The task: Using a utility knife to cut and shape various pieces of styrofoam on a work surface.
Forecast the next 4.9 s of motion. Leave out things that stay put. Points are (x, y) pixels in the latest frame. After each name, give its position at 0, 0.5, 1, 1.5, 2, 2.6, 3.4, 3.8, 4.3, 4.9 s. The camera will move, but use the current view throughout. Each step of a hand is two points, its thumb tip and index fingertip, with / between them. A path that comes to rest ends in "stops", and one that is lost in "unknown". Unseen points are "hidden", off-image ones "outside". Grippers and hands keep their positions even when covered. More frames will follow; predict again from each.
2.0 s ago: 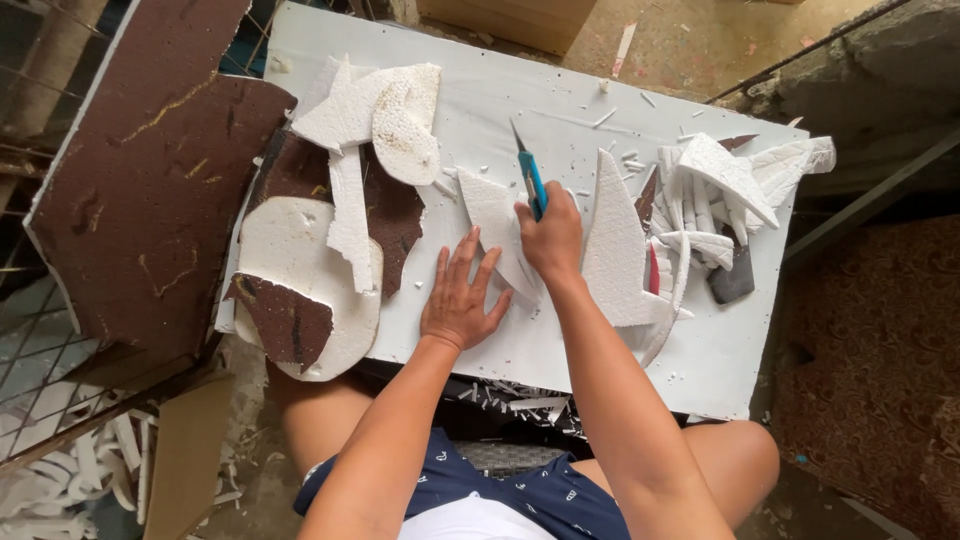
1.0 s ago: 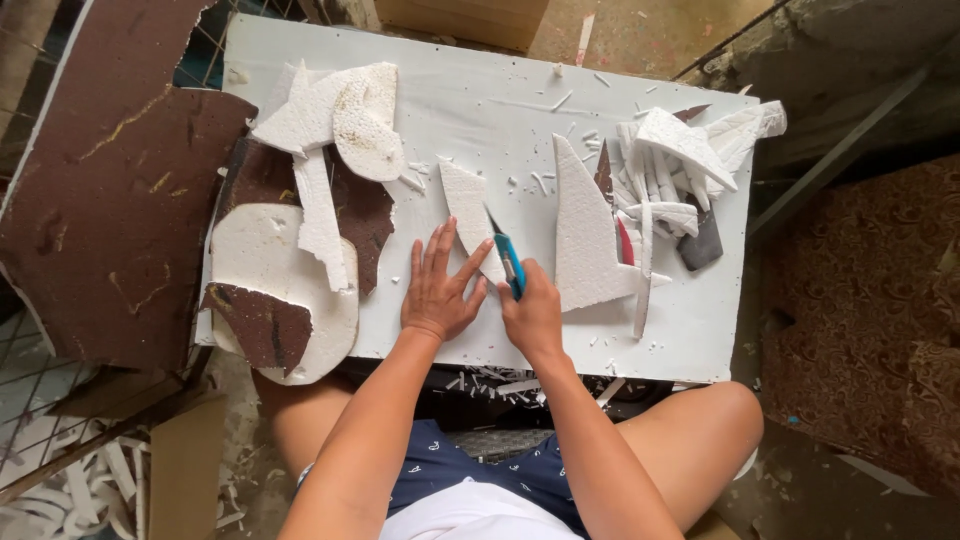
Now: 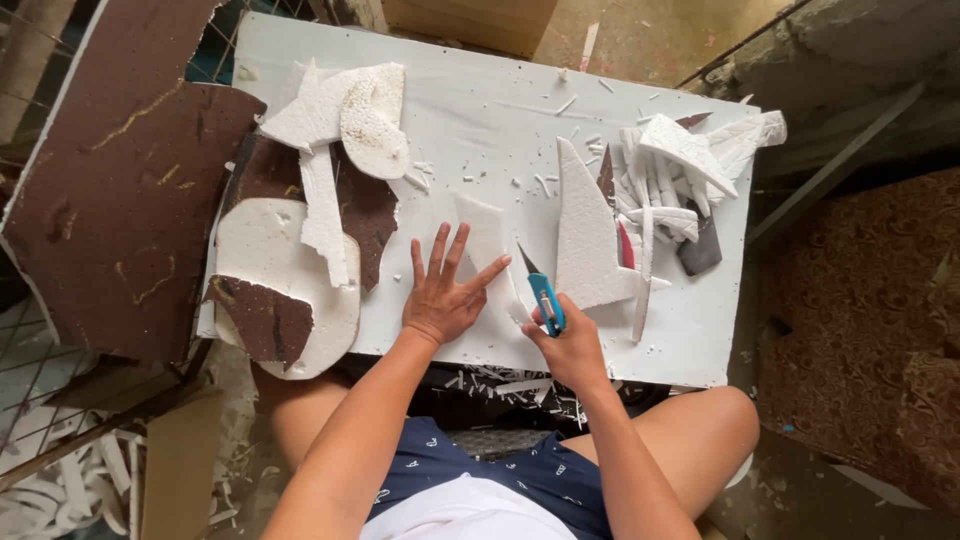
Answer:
blue utility knife: (543, 295) (692, 314) (706, 307) (686, 283) (664, 305) (728, 299) (603, 305) (589, 297) (595, 242) (570, 253)
small curved white foam piece: (489, 249) (468, 216) (448, 185) (439, 189) (439, 190) (439, 190) (439, 190) (425, 179) stops
pointed sail-shaped white foam piece: (586, 237) (586, 237) (586, 237) (586, 237) (560, 235) (530, 244) (542, 263) (533, 256) (536, 254) (540, 248)
long white and brown foam strip: (645, 276) (645, 276) (645, 276) (645, 271) (627, 278) (683, 276) stops
left hand: (484, 284)/(509, 259) (492, 283)/(473, 250) (478, 225)/(424, 186) (473, 248)/(456, 210) (556, 282)/(530, 250) (508, 284)/(504, 251) (479, 255)/(485, 220) (449, 257)/(450, 231) (521, 264)/(517, 221) (519, 259)/(524, 220)
right hand: (525, 326)/(538, 321) (639, 325)/(654, 330) (667, 312)/(688, 315) (633, 286)/(654, 298) (614, 292)/(637, 306) (683, 289)/(707, 298) (567, 328)/(581, 335) (552, 313)/(566, 324) (565, 253)/(575, 265) (534, 291)/(573, 247)

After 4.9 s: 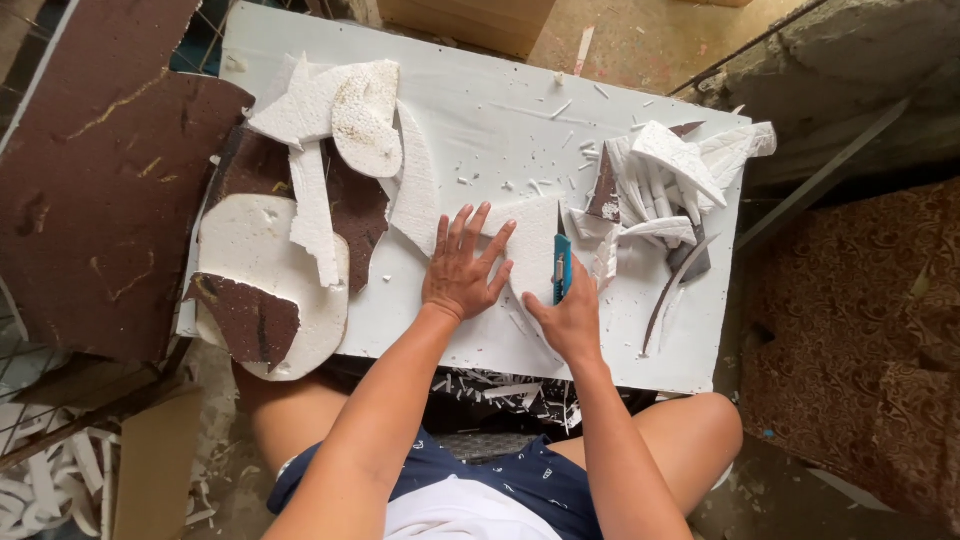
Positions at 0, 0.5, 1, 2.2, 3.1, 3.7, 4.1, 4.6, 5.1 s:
blue utility knife: (561, 258) (569, 234) (549, 216) (548, 209) (543, 213) (536, 239) (533, 252) (531, 269) (530, 289)
pointed sail-shaped white foam piece: (531, 252) (532, 240) (523, 229) (523, 222) (524, 223) (534, 230) (536, 238) (540, 244) (540, 248)
right hand: (524, 295)/(564, 251) (558, 255)/(564, 239) (538, 240)/(558, 210) (539, 232)/(558, 204) (539, 241)/(552, 213) (530, 268)/(544, 239) (531, 284)/(543, 252) (531, 303)/(541, 269) (530, 323)/(539, 289)

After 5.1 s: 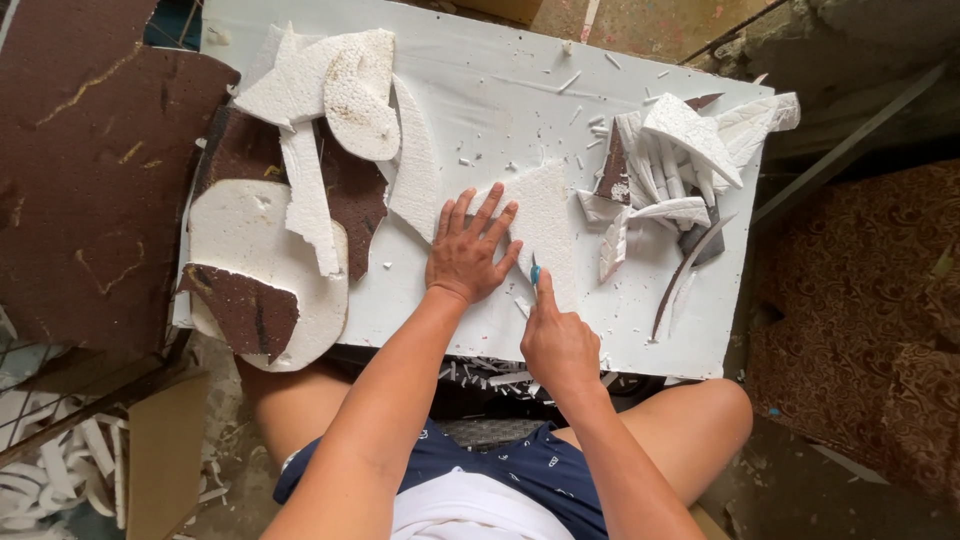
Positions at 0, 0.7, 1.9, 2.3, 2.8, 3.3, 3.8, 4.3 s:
blue utility knife: (535, 276) (538, 311) (567, 270) (572, 269) (584, 273) (584, 258) (564, 201) (560, 192)
pointed sail-shaped white foam piece: (546, 231) (546, 238) (531, 233) (530, 236) (528, 241) (530, 236) stops
left hand: (519, 244)/(515, 206) (519, 244)/(516, 206) (270, 177)/(270, 147) (506, 242)/(502, 206) (531, 199)/(529, 157) (521, 253)/(521, 210) (517, 244)/(527, 208) (519, 242)/(528, 208)
right hand: (536, 312)/(545, 276) (547, 353)/(548, 312) (528, 293)/(561, 294) (525, 293)/(558, 288) (541, 299)/(568, 298) (537, 282)/(559, 277) (557, 233)/(572, 195) (556, 221)/(567, 179)

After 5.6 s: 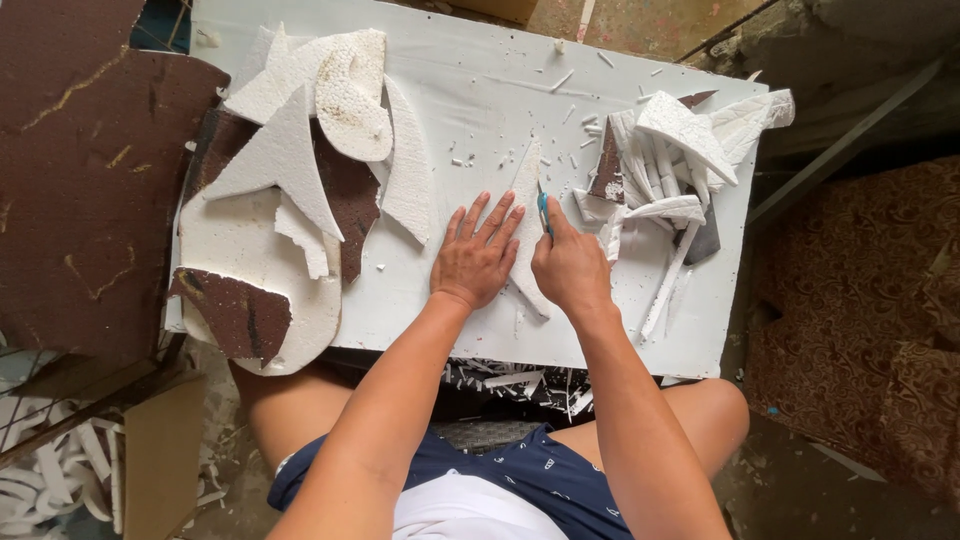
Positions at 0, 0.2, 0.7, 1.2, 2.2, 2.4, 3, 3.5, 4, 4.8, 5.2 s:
blue utility knife: (543, 208) (543, 217) (541, 242) (544, 275) (597, 389) (604, 299) (567, 190) (536, 190) (534, 188) (535, 193) (537, 212)
right hand: (546, 236)/(547, 200) (549, 245)/(548, 209) (549, 275)/(549, 237) (551, 309)/(549, 268) (605, 410)/(602, 361) (593, 328)/(597, 324) (555, 224)/(578, 179) (533, 225)/(545, 181) (531, 223)/(544, 179) (540, 220)/(541, 185) (542, 241)/(542, 207)

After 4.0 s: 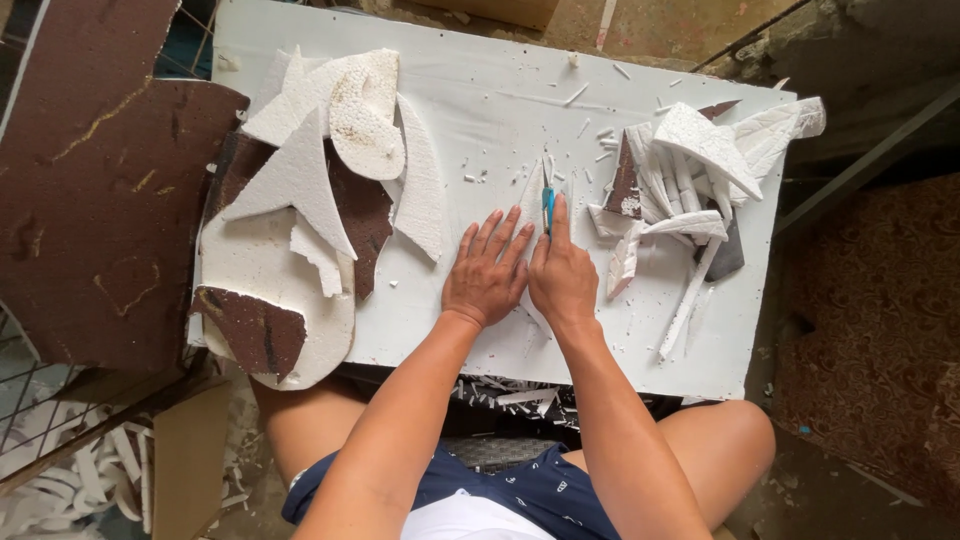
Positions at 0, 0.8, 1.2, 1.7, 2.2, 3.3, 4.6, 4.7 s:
blue utility knife: (547, 206) (549, 210) (550, 230) (590, 280) (576, 210) (552, 245) (552, 250) (551, 254)
right hand: (544, 241)/(557, 196) (553, 237)/(555, 201) (555, 259)/(556, 223) (587, 302)/(595, 272) (567, 244)/(581, 203) (561, 276)/(557, 243) stops

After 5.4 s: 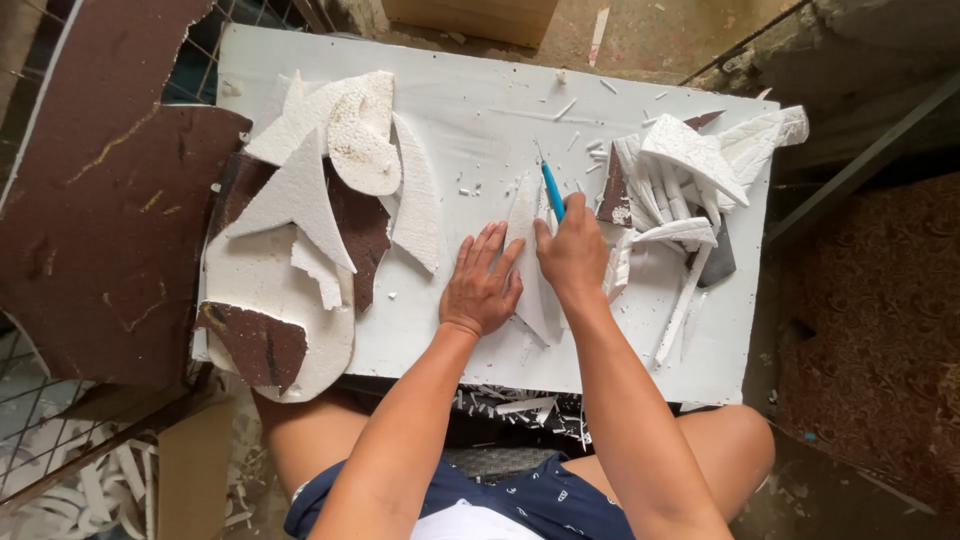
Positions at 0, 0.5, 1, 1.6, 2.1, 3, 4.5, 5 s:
blue utility knife: (550, 186) (692, 235) (790, 301) (561, 306) (609, 325) (613, 306) (537, 311) (537, 305)
pointed sail-shaped white foam piece: (526, 258) (529, 265) (530, 264) (532, 266) (556, 258) (529, 268) (511, 274) (511, 270)
thin white foam strip: (552, 297) (611, 323) (703, 339) stops
left hand: (516, 273)/(523, 238) (509, 270)/(520, 237) (515, 272)/(514, 241) (520, 271)/(510, 229) (525, 235)/(520, 213) (532, 266)/(526, 257) (523, 292)/(519, 260) (516, 277)/(518, 261)
right hand: (540, 226)/(564, 211) (659, 259)/(668, 251) (743, 307)/(759, 328) (525, 335)/(554, 325) (555, 329)/(584, 339) (601, 329)/(592, 322) (546, 360)/(550, 290) (547, 357)/(550, 285)

